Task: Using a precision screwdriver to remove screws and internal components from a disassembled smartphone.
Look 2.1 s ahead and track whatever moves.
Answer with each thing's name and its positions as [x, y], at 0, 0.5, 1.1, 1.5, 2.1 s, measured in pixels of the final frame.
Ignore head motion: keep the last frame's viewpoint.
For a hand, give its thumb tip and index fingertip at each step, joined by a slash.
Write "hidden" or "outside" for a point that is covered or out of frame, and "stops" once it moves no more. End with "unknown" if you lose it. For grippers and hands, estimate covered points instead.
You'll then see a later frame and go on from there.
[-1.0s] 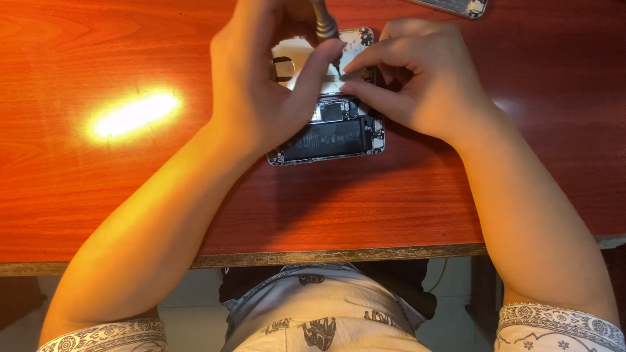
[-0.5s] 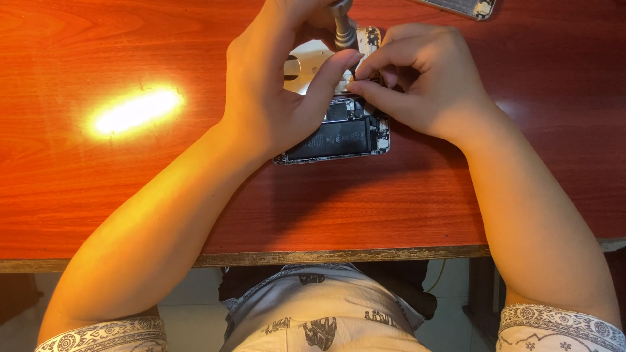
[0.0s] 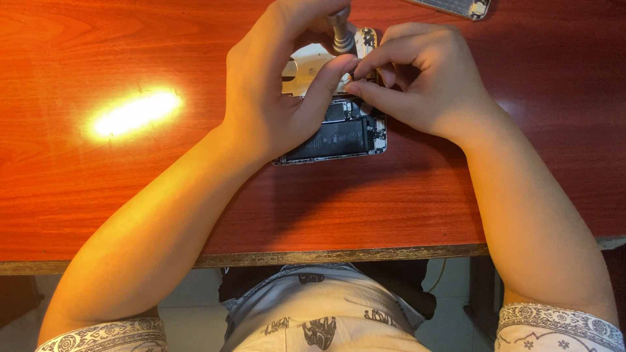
silver precision screwdriver: [342, 37] [338, 34] [336, 36] [380, 96] [380, 92]
left hand: [349, 48]/[343, 4] [347, 48]/[330, 2] [347, 52]/[326, 16] [387, 111]/[396, 66] [384, 107]/[395, 62]
right hand: [344, 90]/[354, 78] [346, 91]/[354, 83] [371, 84]/[377, 65] [391, 100]/[411, 96] [396, 100]/[410, 98]

